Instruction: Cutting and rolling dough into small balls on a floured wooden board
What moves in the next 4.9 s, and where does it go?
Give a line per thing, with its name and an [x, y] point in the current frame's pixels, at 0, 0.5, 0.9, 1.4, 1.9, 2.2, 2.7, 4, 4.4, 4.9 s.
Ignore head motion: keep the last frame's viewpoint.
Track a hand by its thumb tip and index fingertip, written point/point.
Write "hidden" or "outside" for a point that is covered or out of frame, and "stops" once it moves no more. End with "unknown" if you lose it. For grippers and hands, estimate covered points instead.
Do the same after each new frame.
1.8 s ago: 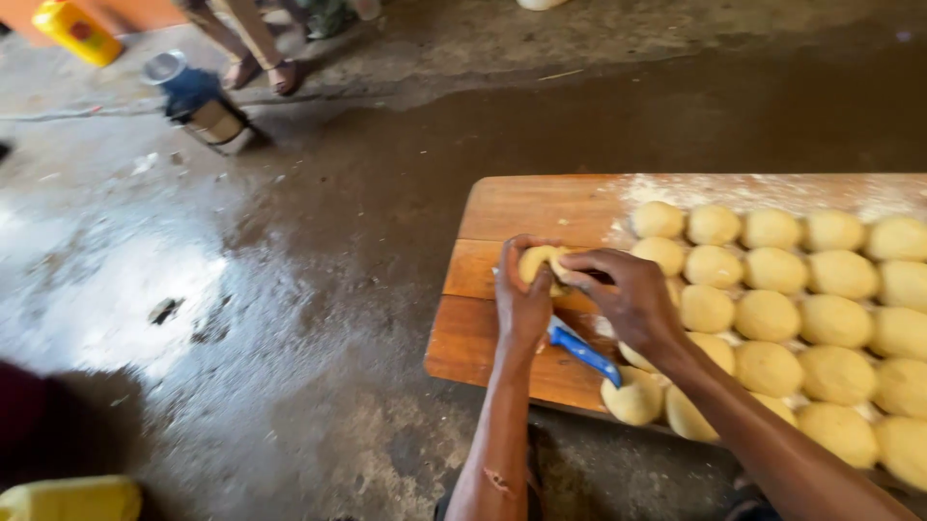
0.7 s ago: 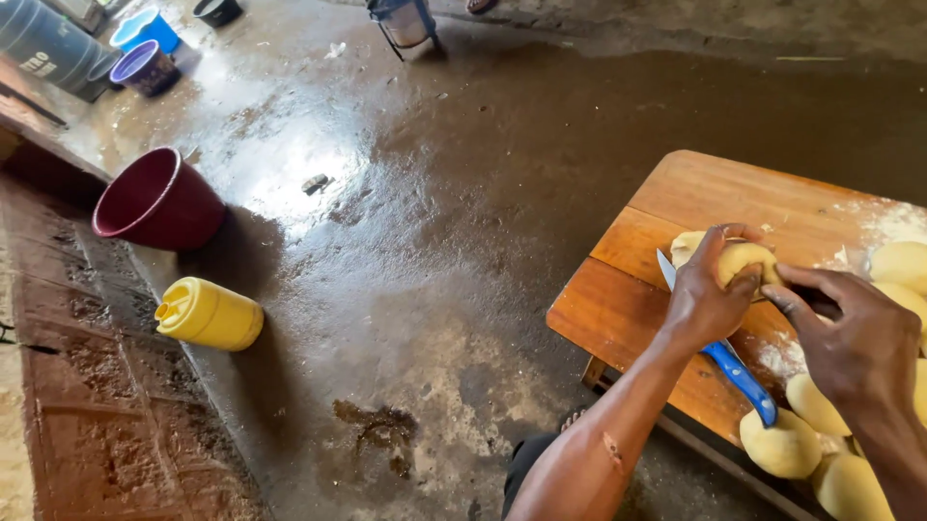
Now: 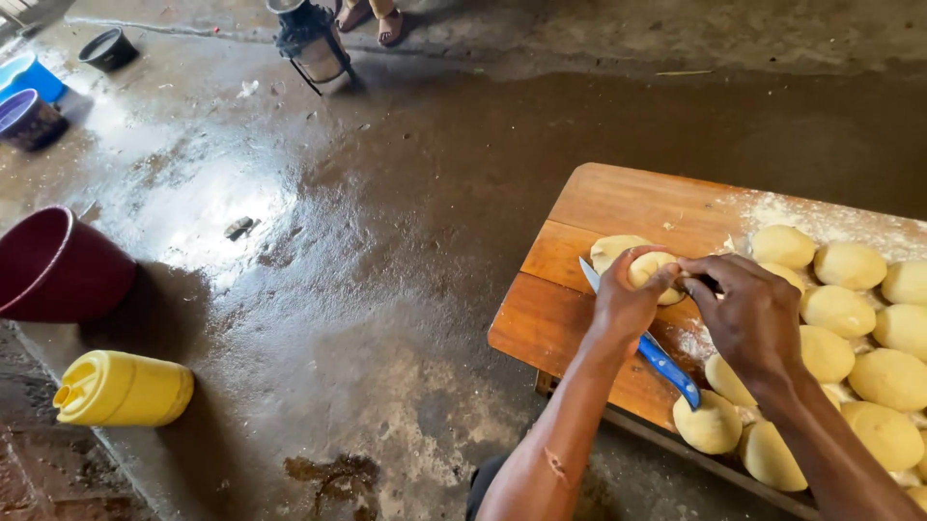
small dough ball: [655, 272] [634, 262] [624, 264] [666, 268] [667, 274] [663, 272] [663, 268] [613, 257] [630, 269] [672, 271]
left hand: [676, 267]/[668, 255] [640, 260]/[636, 234] [619, 256]/[616, 240] [667, 275]/[694, 249] [668, 276]/[676, 244] [659, 284]/[682, 249] [667, 260]/[669, 239] [608, 251]/[603, 232] [628, 265]/[621, 244] [677, 272]/[670, 242]
right hand: [686, 277]/[684, 263] [676, 312]/[673, 296] [660, 304]/[649, 272] [681, 282]/[701, 265] [693, 280]/[688, 265] [672, 286]/[673, 274] [693, 277]/[700, 259] [659, 293]/[663, 285] [653, 295]/[659, 290] [692, 284]/[685, 274]

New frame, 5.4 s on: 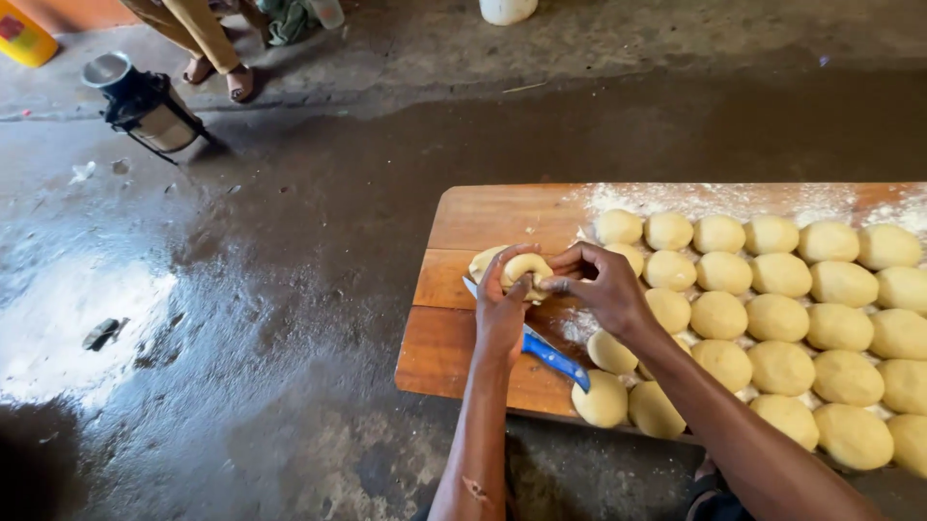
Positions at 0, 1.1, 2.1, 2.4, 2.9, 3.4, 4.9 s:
blue-handled knife: [530, 342] [530, 342] [530, 342] [530, 342] [530, 342] [511, 335] [512, 326]
small dough ball: [526, 274] [553, 261] [707, 224] outside [925, 240] stops
left hand: [531, 275]/[526, 244] [553, 264]/[541, 231] [551, 245]/[556, 234] [527, 252]/[538, 250] [486, 250]/[501, 248] [425, 259]/[423, 255] [466, 301]/[454, 265]
right hand: [543, 281]/[549, 264] [554, 269]/[561, 248] [670, 242]/[696, 204] [926, 225]/outside [905, 261]/outside [522, 357]/[528, 334] [537, 367]/[546, 383]

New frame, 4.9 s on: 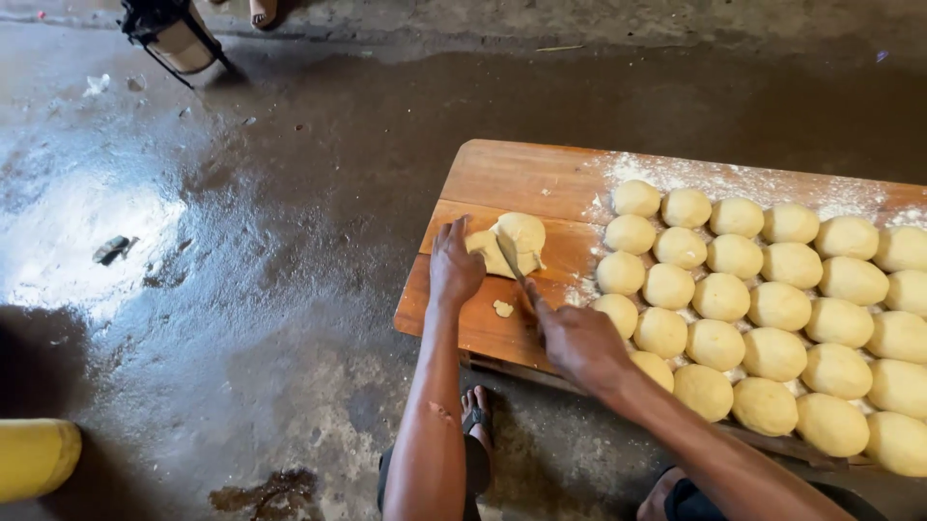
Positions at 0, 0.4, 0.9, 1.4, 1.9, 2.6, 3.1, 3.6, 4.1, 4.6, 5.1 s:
blue-handled knife: [523, 282] [514, 244] [503, 279] [539, 313] stops
small dough ball: [482, 250] [488, 251] [441, 231] [534, 243] [513, 232] [528, 228] [555, 237] [565, 238] [556, 236] [552, 231] [551, 230]
left hand: [477, 257]/[469, 220] [492, 267]/[480, 243] [449, 234]/[434, 222] [532, 251]/[543, 205] [527, 242]/[530, 207] [532, 236]/[533, 204] [558, 238]/[550, 209] [573, 232]/[568, 211] [560, 245]/[561, 211] [552, 237]/[561, 203] [551, 232]/[553, 198]
right hand: [542, 325]/[547, 343] [529, 286]/[514, 250] [532, 328]/[532, 329] [530, 262]/[531, 232] [535, 255]/[533, 240] [548, 243]/[549, 225] [561, 236]/[570, 216] [571, 243]/[590, 222] [562, 247]/[571, 223] [554, 250]/[569, 217] [560, 239]/[577, 210]

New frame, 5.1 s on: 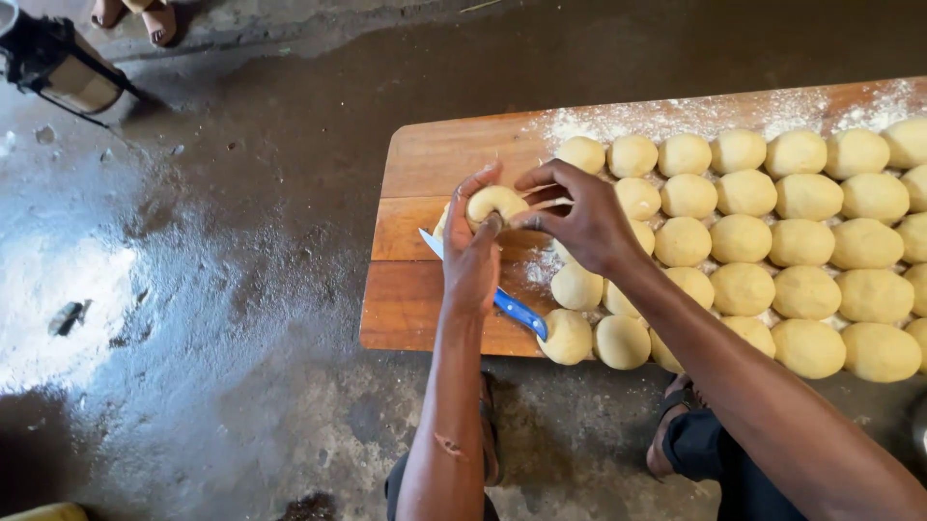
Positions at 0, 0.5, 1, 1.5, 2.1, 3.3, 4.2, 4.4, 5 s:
blue-handled knife: [503, 300] [503, 300] [503, 300] [503, 300] [503, 300] [503, 300] [503, 300] [503, 300] [516, 249]
small dough ball: [497, 208] [494, 209] [508, 210] [510, 212] [521, 201] [612, 167] outside stops
left hand: [497, 211]/[492, 174] [497, 211]/[489, 181] [513, 210]/[514, 174] [506, 212]/[507, 180] [522, 204]/[520, 168] [559, 217]/[519, 161] [469, 191]/[465, 182] [422, 203]/[418, 189] [409, 221]/[405, 209]
right hand: [507, 217]/[519, 181] [512, 219]/[523, 201] [526, 214]/[537, 195] [527, 212]/[537, 197] [534, 206]/[535, 186] [606, 182]/[618, 143] outside [720, 177]/[714, 149] [519, 277]/[525, 253]

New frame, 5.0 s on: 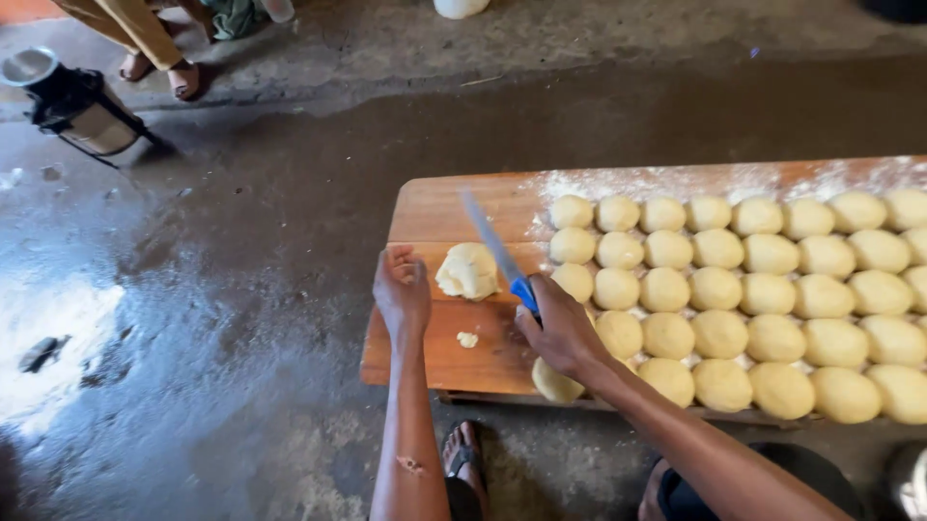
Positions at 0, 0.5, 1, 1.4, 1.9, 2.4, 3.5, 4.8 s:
blue-handled knife: [519, 284] [583, 270] [549, 286] [490, 296] [493, 329] [458, 290] [495, 323] [495, 323]
small dough ball: hidden hidden hidden hidden [443, 295] [444, 300] [497, 252] [465, 261]
left hand: [415, 261]/[412, 249] [465, 256]/[451, 243] [477, 280]/[455, 257] [462, 289]/[450, 270] [433, 291]/[425, 277] [455, 302]/[438, 290] [480, 250]/[472, 236] [468, 265]/[463, 241]
right hand: [520, 312]/[524, 291] [566, 302]/[571, 301] [549, 311]/[553, 300] [503, 331]/[504, 303] [517, 386]/[517, 367] [481, 323]/[482, 309] [505, 261]/[506, 243] [487, 277]/[481, 255]

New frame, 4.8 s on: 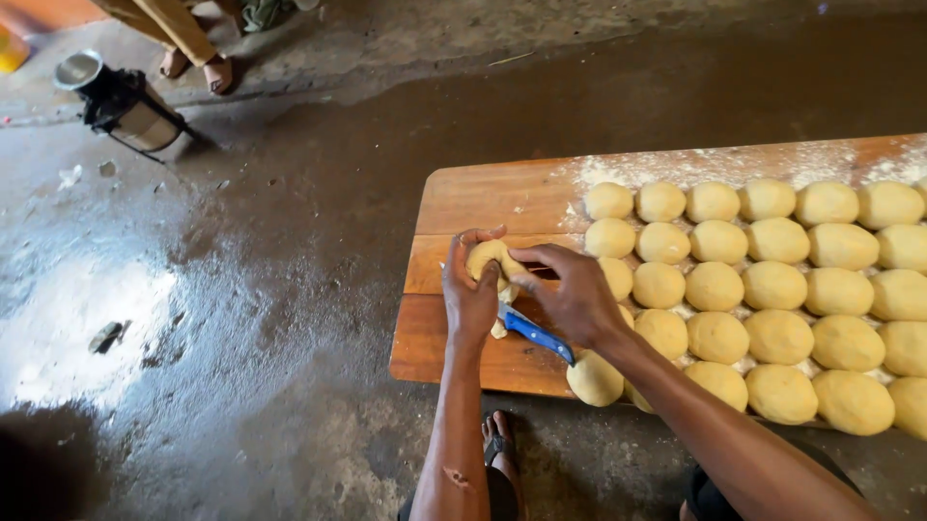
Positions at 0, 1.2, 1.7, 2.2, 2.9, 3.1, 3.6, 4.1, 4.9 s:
small dough ball: [492, 260] [500, 259] [508, 261] [515, 259] [516, 256] [530, 257] [531, 254] [533, 258] [494, 268]
left hand: [496, 265]/[491, 239] [504, 259]/[494, 237] [513, 259]/[500, 237] [524, 259]/[510, 240] [522, 257]/[514, 230] [550, 263]/[528, 235] [544, 262]/[531, 232] [546, 260]/[529, 232] [456, 246]/[481, 234]
right hand: [515, 279]/[510, 255] [525, 272]/[521, 256] [532, 272]/[526, 247] [532, 267]/[533, 244] [541, 270]/[548, 254] [543, 267]/[555, 247] [542, 264]/[554, 243] [546, 268]/[548, 233] [503, 308]/[512, 245]

